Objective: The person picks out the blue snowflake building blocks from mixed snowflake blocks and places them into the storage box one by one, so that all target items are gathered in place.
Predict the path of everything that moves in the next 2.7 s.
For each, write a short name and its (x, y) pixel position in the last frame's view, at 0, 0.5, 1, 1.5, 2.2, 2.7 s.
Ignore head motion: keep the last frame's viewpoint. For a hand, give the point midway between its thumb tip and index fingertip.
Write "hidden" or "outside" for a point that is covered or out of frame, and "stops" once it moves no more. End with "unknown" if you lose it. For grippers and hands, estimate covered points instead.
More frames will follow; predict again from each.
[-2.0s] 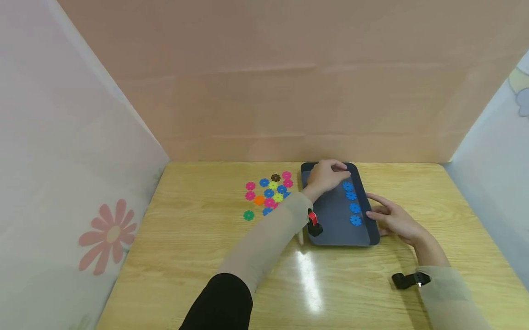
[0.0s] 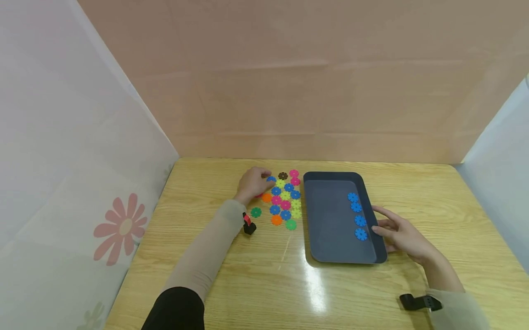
blue snowflake block: (271, 180) (271, 180) (271, 179) (274, 178) (296, 173) (323, 175)
left hand: (277, 179) (277, 181) (277, 181) (279, 178) (302, 171) (328, 171)

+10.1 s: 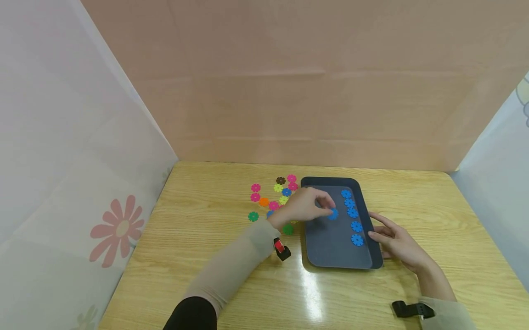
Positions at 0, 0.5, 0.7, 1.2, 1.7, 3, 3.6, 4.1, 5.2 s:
blue snowflake block: (333, 214) (343, 230) (344, 233) stops
left hand: (339, 214) (352, 230) (353, 232) (354, 232) (347, 217) (280, 212) (278, 216) (279, 217) (283, 214)

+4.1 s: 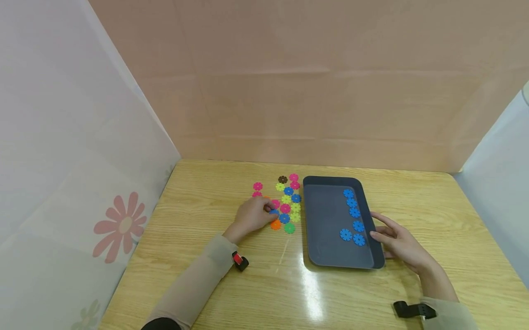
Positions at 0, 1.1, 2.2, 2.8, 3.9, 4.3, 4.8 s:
blue snowflake block: (274, 213) (277, 210) (325, 210) (340, 214) (344, 221) stops
left hand: (281, 216) (284, 213) (333, 211) (349, 216) (352, 223) (352, 220) (346, 210)

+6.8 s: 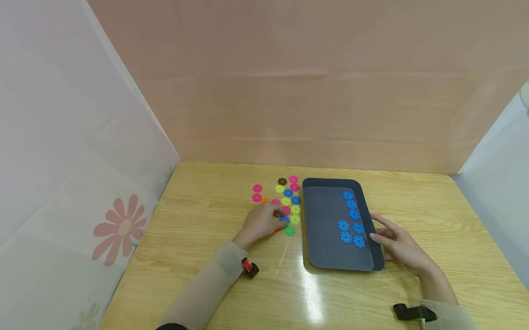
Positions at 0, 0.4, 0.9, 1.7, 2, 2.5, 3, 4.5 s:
blue snowflake block: (285, 220) (285, 219) (285, 220) (285, 218) (287, 218) (291, 216) (312, 208) (344, 210)
left hand: (292, 223) (291, 223) (290, 223) (291, 222) (292, 222) (298, 218) (318, 211) (351, 210)

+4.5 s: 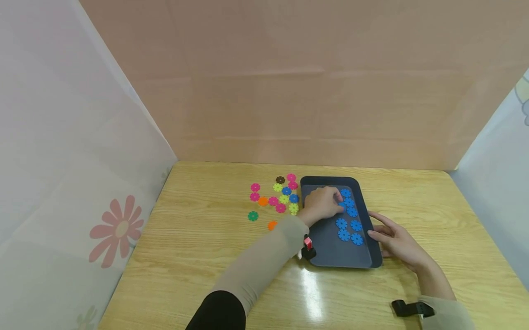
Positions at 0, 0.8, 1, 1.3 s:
left hand: (349, 208) (349, 208) (350, 204) (347, 194)

